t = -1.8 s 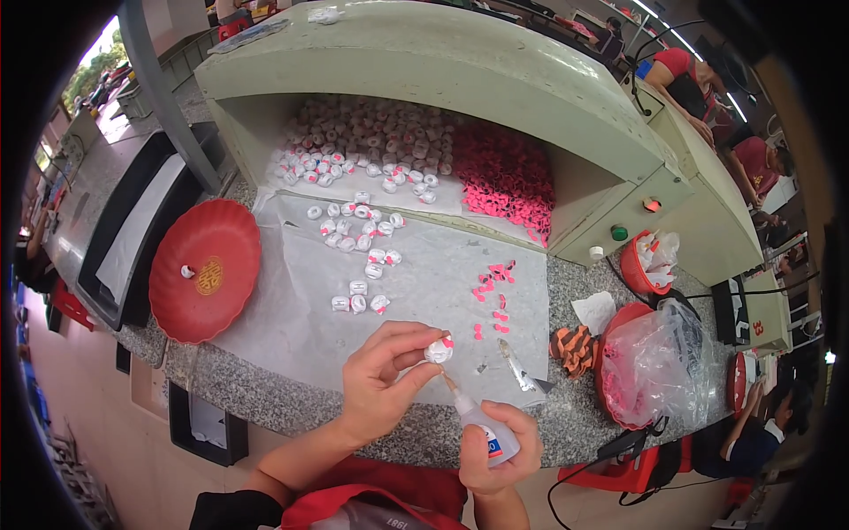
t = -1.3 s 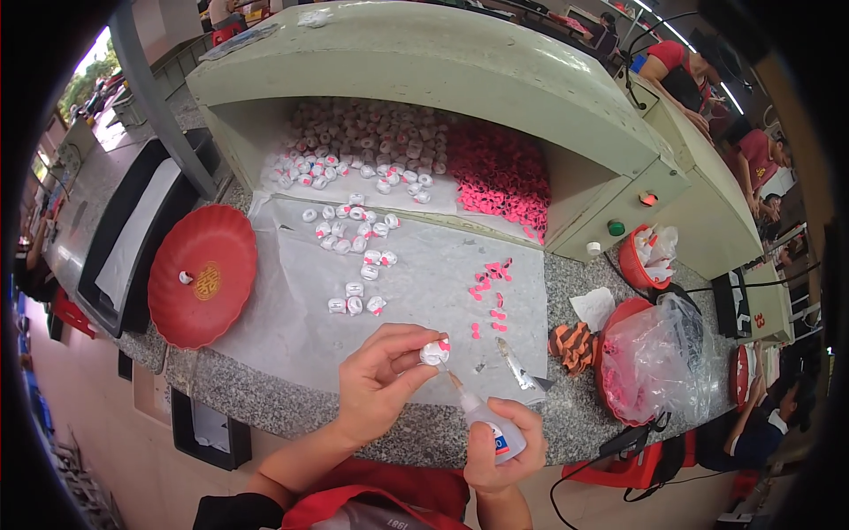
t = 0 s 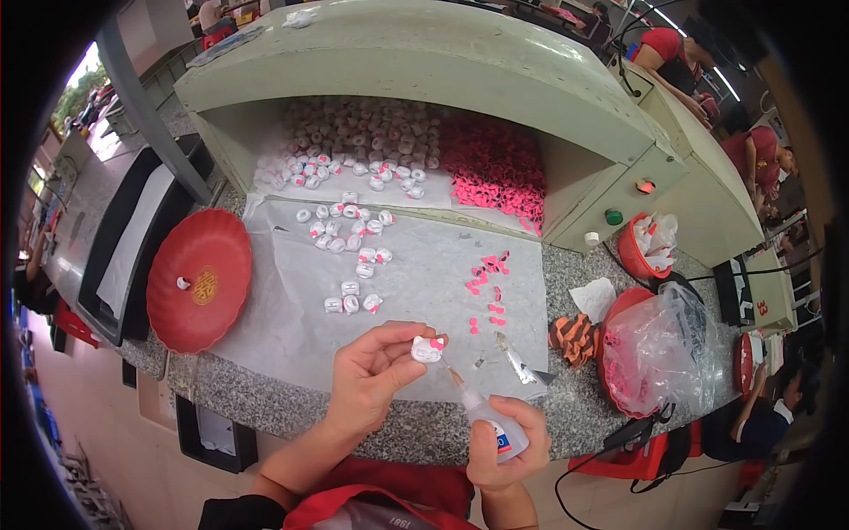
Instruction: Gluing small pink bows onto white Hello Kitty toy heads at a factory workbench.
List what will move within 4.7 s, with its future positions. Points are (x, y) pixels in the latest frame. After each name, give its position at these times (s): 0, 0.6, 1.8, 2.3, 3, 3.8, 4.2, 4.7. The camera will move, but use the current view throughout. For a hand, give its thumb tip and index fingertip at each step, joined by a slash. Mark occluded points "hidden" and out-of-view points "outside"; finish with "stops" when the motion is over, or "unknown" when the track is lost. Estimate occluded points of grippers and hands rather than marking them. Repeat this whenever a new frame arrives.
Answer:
clear glue bottle: (495, 427) (493, 428) (508, 338) (487, 369) (483, 373) (466, 381) (477, 382) (467, 371)
white Hello Kitty head: (427, 348) (424, 349) (412, 335) (426, 344) (424, 354) (418, 339) (423, 362) (409, 359)
small pink bow: (474, 325) (474, 325) (469, 335) (434, 353) (438, 354) (427, 345) stops
left hand: (420, 370)/(420, 329) (418, 369)/(418, 327) (419, 355)/(418, 323) (429, 366)/(431, 329) (424, 359)/(429, 337) (410, 344)/(419, 323) (422, 370)/(425, 341) (412, 371)/(412, 347)
right hand: (479, 424)/(497, 402) (475, 425)/(493, 400) (475, 334)/(484, 327) (446, 355)/(454, 352) (439, 361)/(447, 348) (430, 364)/(444, 346) (436, 368)/(449, 352) (426, 365)/(437, 349)

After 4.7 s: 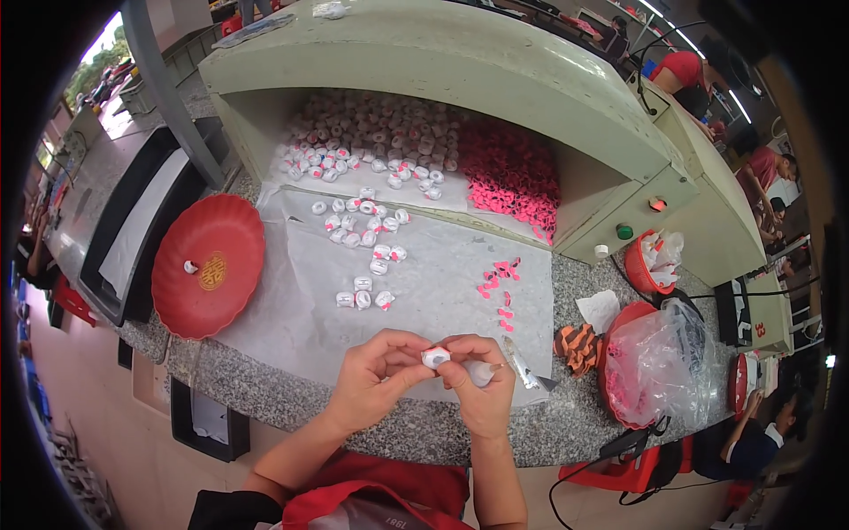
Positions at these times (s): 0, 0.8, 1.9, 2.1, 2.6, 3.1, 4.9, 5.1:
clear glue bottle: (479, 372) (469, 366) (499, 418) (499, 418) (494, 424) (500, 428) (525, 337) (518, 328)
white Hello Kitty head: (435, 356) (191, 240) stops
white Hello Kitty head: (345, 299) (359, 298) (443, 342) (443, 343) (444, 346) (442, 347) hidden (446, 344)
left hand: (424, 370)/(426, 346) (354, 308)/(360, 287) (437, 361)/(440, 322) unknown
right hand: (439, 365)/(450, 350) (449, 368)/(465, 346) (485, 419)/(507, 393) (484, 419)/(505, 393) (478, 421)/(499, 396) (481, 420)/(505, 398) (515, 334)/(524, 327) (506, 328)/(516, 324)

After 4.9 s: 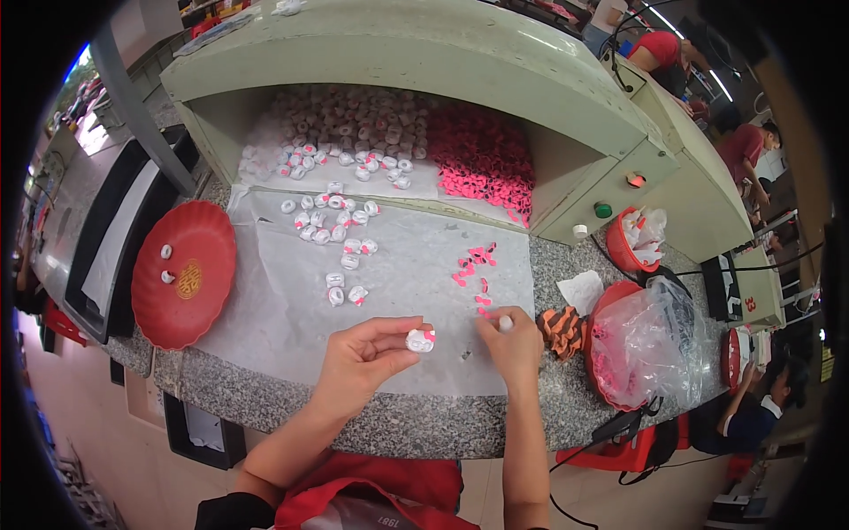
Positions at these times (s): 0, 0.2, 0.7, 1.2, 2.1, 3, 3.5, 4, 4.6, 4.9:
clear glue bottle: (505, 323) (496, 314) (502, 380) (491, 372) (479, 379) (476, 370) (437, 343) (444, 351) (477, 415) (478, 412)
white Hello Kitty head: hidden (416, 336) (418, 337) (428, 348) (422, 354) (417, 362) (204, 271) (192, 251) stops
white Hello Kitty head: (336, 295) (336, 295) (336, 295) (336, 295) (336, 295) (336, 295) (336, 295) (339, 296) (399, 344) (400, 347)
small pink bow: (483, 313) (475, 321) (442, 356) (429, 354) (432, 355) (423, 352) hidden hidden hidden hidden
right hand: (494, 321)/(503, 313) (484, 315)/(495, 310) (447, 365)/(452, 352) (441, 357)/(453, 348) (436, 365)/(444, 352) (428, 371)/(439, 353) (399, 345)/(411, 318) (431, 363)/(452, 331) (466, 417)/(482, 389) (465, 411)/(481, 384)

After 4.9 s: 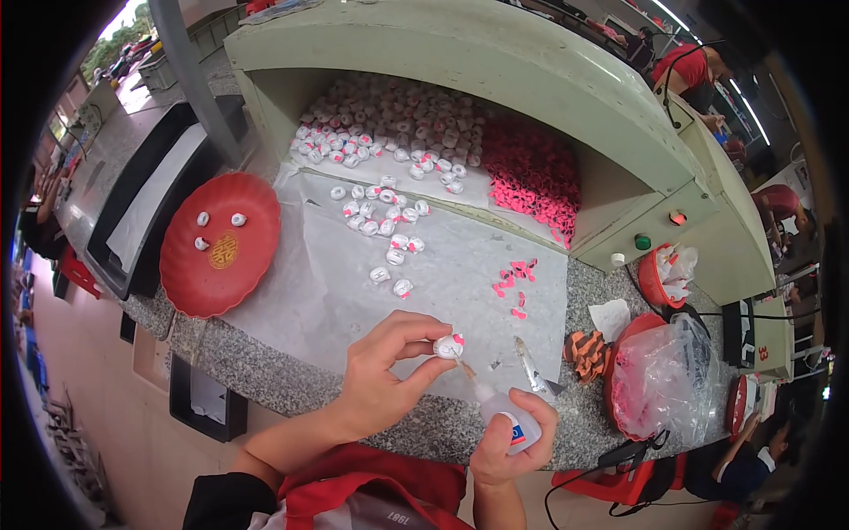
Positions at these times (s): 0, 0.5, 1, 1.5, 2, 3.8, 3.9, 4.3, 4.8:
clear glue bottle: (508, 420) (504, 420) (508, 424) (510, 427) (512, 426) (513, 376) (510, 375) (504, 375) (504, 384)
small pink bow: (517, 313) (517, 313) (517, 313) (517, 313) (517, 313) (456, 359) (452, 356) (450, 354) (466, 357)
right hand: (497, 418)/(515, 394) (493, 419)/(509, 395) (494, 422)/(512, 398) (496, 425)/(514, 401) (498, 423)/(518, 401) (476, 355)/(484, 350) (467, 361)/(475, 356) (466, 357)/(477, 351) (464, 366)/(474, 354)

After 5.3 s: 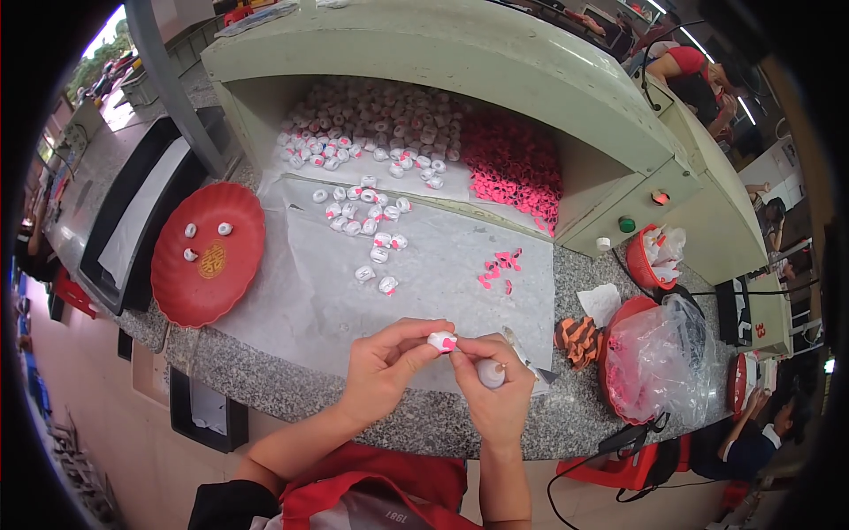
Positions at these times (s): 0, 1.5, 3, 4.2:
clear glue bottle: (490, 372) (572, 375) (547, 351) (577, 354)
white Hello Kitty head: (442, 342) (468, 344) (417, 346) hidden
small pink bow: (448, 344) (469, 335) hidden hidden
white tissue: (598, 303) (518, 355) (577, 334) (588, 334)
left hand: (432, 349)/(443, 325) (447, 329)/(462, 334) (407, 356)/(411, 335) (244, 255)/(245, 239)
right hand: (455, 356)/(460, 344) (544, 351)/(557, 346) (531, 338)/(543, 335) (561, 346)/(576, 334)

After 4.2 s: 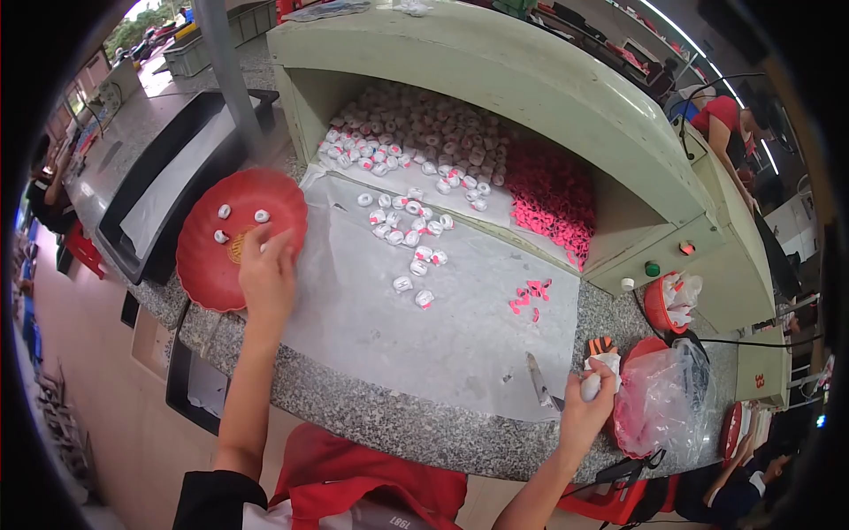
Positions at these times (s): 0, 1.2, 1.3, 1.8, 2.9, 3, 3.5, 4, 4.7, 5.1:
clear glue bottle: (590, 386) (523, 445) (523, 445) (524, 445) (519, 449) (521, 450) (524, 451) (528, 453) (529, 446) (565, 316)
white Hello Kitty head: (403, 284) (478, 370) (479, 371) (481, 372) (481, 371) (480, 372) (478, 374) (478, 372) (479, 372) (469, 366)
left hand: (279, 246)/(283, 231) (464, 385)/(476, 351) (464, 385)/(476, 350) (465, 384)/(479, 351) (464, 383)/(482, 355) (463, 382)/(481, 355) (461, 387)/(473, 354) (462, 385)/(476, 350) (463, 384)/(478, 352) (457, 379)/(468, 350)
right hand: (577, 377)/(592, 367) (508, 440)/(530, 421) (506, 439)/(530, 421) (508, 441)/(529, 422) (502, 443)/(524, 426) (504, 443)/(524, 428) (504, 441)/(533, 425) (511, 446)/(532, 430) (516, 439)/(537, 417) (547, 318)/(551, 313)

